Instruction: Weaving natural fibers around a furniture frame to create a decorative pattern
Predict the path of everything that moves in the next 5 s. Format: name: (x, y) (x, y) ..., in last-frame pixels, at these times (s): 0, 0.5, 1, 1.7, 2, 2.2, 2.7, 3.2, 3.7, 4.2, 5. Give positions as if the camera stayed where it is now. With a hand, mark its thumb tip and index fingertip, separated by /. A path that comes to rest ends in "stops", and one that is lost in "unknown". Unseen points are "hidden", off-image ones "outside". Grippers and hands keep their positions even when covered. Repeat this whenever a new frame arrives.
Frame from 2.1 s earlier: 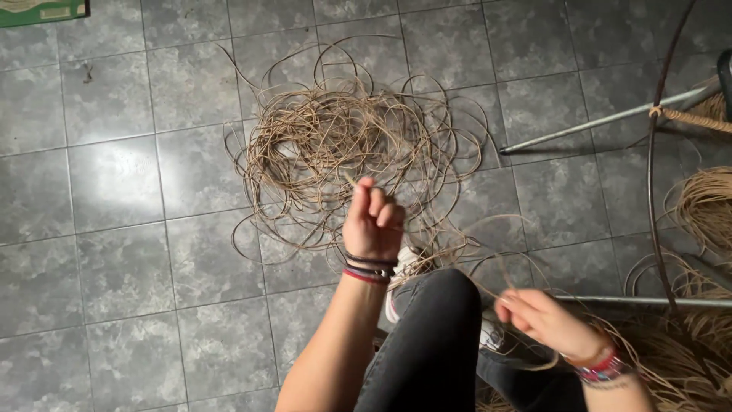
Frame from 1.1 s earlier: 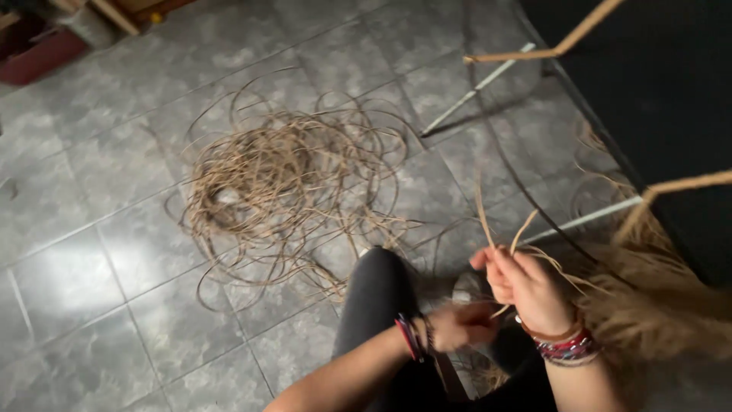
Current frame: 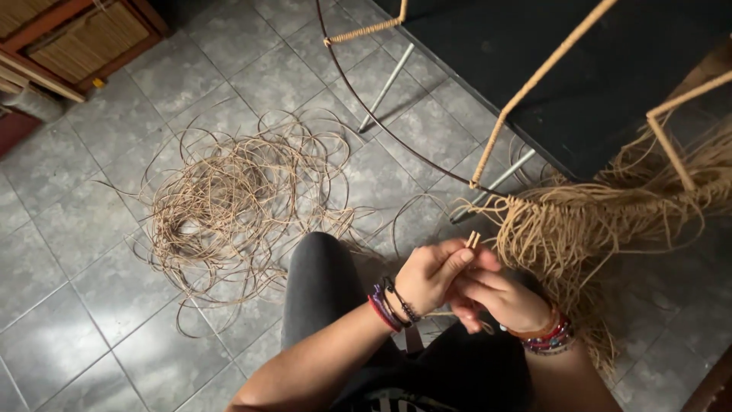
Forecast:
single tan fiber strand: (471, 257) (487, 272) (421, 257) (386, 275) (458, 266) (454, 286) (435, 246) (428, 247) (442, 241) (434, 257) (516, 264)
left hand: (471, 252)/(488, 259) (363, 205)/(371, 213) (502, 348)/(505, 248) (464, 323)/(463, 239) (378, 265)/(377, 267) (417, 288)/(415, 235) (421, 264)/(411, 263) (410, 256)/(403, 258) (351, 224)/(361, 225) (341, 214)/(348, 219) (464, 256)/(467, 254)
right hand: (460, 283)/(451, 295) (524, 292)/(527, 308) (482, 280)/(486, 283) (476, 295)/(476, 297) (537, 293)/(531, 292) (491, 295)/(489, 292) (482, 274)/(486, 238) (454, 271)/(451, 264) (524, 277)/(514, 279) (523, 302)/(522, 306) (547, 235)/(544, 227)

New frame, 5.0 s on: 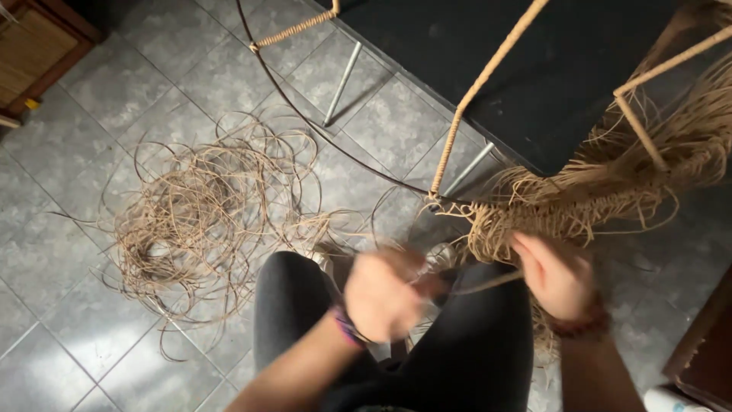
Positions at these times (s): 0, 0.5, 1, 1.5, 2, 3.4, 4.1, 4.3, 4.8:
single tan fiber strand: (480, 284) (428, 188) (446, 220) (468, 221) (451, 229) (445, 234) (443, 232) (440, 236) (455, 229)
left hand: (420, 290)/(426, 280) (433, 218)/(451, 200) (446, 266)/(444, 263) (473, 208)/(463, 202) (452, 279)/(450, 272) (448, 336)/(441, 337) (439, 266)/(454, 279) (421, 310)/(442, 303) (462, 258)/(453, 239)
right hand: (513, 244)/(509, 235) (462, 193)/(464, 194) (460, 250)/(456, 236) (469, 234)/(477, 226) (454, 246)/(455, 244) (457, 238)/(455, 244) (456, 237)/(454, 241) (454, 240)/(453, 244) (463, 243)/(461, 252)

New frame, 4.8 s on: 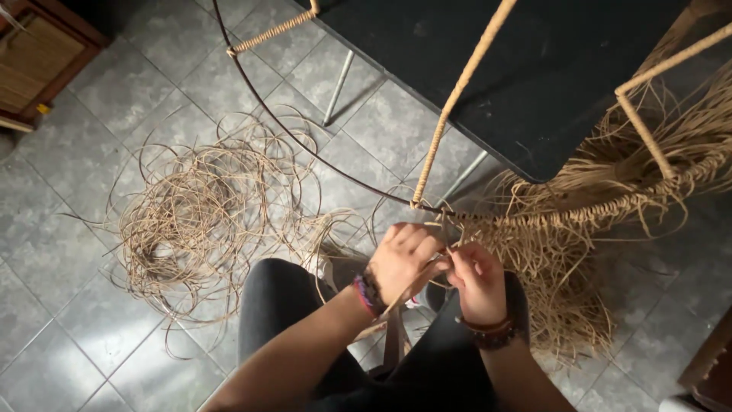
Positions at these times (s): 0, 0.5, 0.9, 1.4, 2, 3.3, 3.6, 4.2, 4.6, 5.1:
single tan fiber strand: (446, 238) (455, 234) (448, 230) (441, 240) (457, 216) hidden hidden hidden hidden hidden
left hand: (451, 270)/(443, 249) (459, 201)/(448, 202) (449, 166)/(443, 169) (424, 245)/(432, 240) (413, 228)/(421, 217) (451, 297)/(445, 296) (446, 306)/(448, 297) (511, 332)/(524, 309) (613, 256)/(635, 236) (613, 178)/(655, 176)
right hand: (456, 253)/(454, 262) (462, 252)/(455, 257) (455, 263)/(447, 266) (435, 282)/(428, 278) (448, 213)/(451, 206) (533, 339)/(535, 324) (534, 322)/(529, 307) (547, 303)/(541, 284) (673, 255)/(666, 244) (687, 227)/(678, 194)

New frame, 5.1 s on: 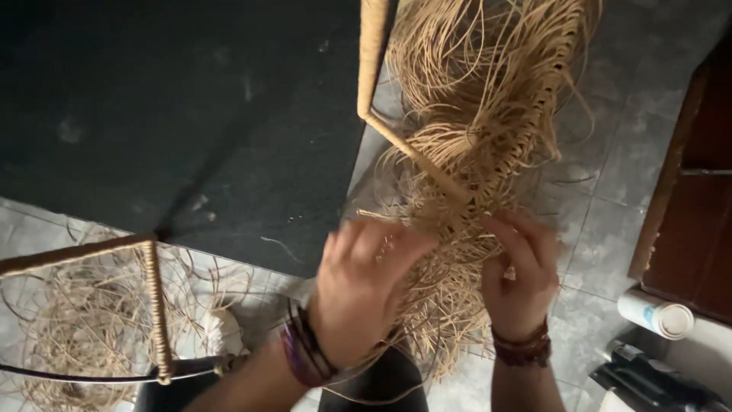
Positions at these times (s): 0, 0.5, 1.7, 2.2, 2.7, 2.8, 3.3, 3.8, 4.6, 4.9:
left hand: (388, 257)/(430, 242) (425, 209)/(464, 207) (399, 230)/(435, 233) (393, 234)/(432, 235) (385, 234)/(428, 239) (389, 234)/(427, 239) (387, 235)/(419, 245) (380, 250)/(402, 255) (376, 256)/(392, 267) (364, 259)/(390, 272)
right hand: (511, 255)/(487, 222) (500, 255)/(477, 225) (497, 262)/(474, 228) (455, 268)/(457, 248) (456, 259)/(450, 254) (454, 258)/(451, 255) (458, 254)/(452, 252) (457, 260)/(450, 254) (445, 268)/(448, 251) (446, 272)/(448, 256)

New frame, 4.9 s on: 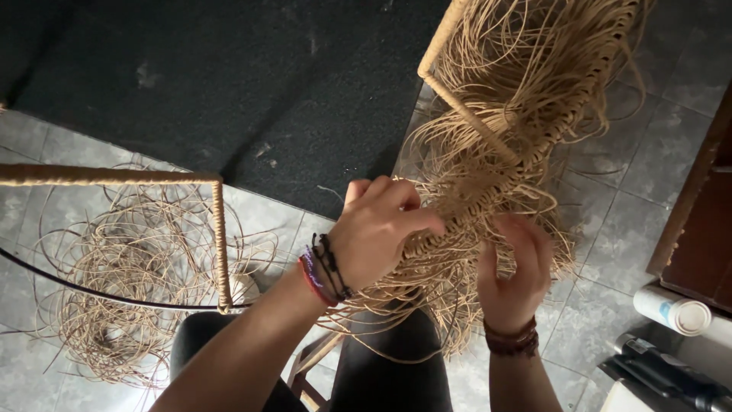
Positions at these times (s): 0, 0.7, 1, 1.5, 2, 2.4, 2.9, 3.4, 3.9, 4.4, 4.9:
left hand: (410, 219)/(435, 232) (372, 279)/(396, 271) (363, 347)/(381, 343) (359, 357)/(378, 354) (361, 360)/(379, 357) (358, 362)/(378, 359) (362, 362)/(380, 360) (362, 364)/(382, 363) (362, 364)/(381, 364) (339, 312)/(356, 303) (333, 275)/(336, 270)
right hand: (488, 237)/(492, 221) (477, 275)/(447, 245) (471, 274)/(441, 245) (469, 278)/(432, 253) (460, 285)/(423, 257) (461, 284)/(425, 256) (461, 286)/(425, 257) (460, 285)/(426, 257) (459, 284)/(426, 258) (536, 225)/(532, 222) (531, 177)/(532, 173)

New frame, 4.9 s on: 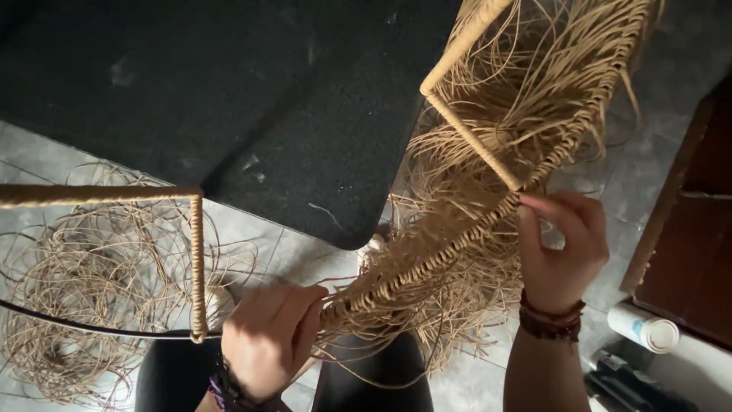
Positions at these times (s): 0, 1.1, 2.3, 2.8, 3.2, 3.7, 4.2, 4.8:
left hand: (319, 302)/(322, 295) (308, 314)/(314, 306) (305, 317)/(312, 303) (305, 318)/(313, 301) (308, 318)/(314, 301) (308, 318)/(314, 301) (307, 321)/(311, 301) (265, 332)/(255, 301)
right hand: (527, 203)/(528, 199) (512, 206)/(525, 226) (493, 223)/(512, 235) (484, 231)/(496, 243) (476, 236)/(491, 250) (463, 242)/(481, 253) (463, 244)/(483, 239) (443, 250)/(445, 237)

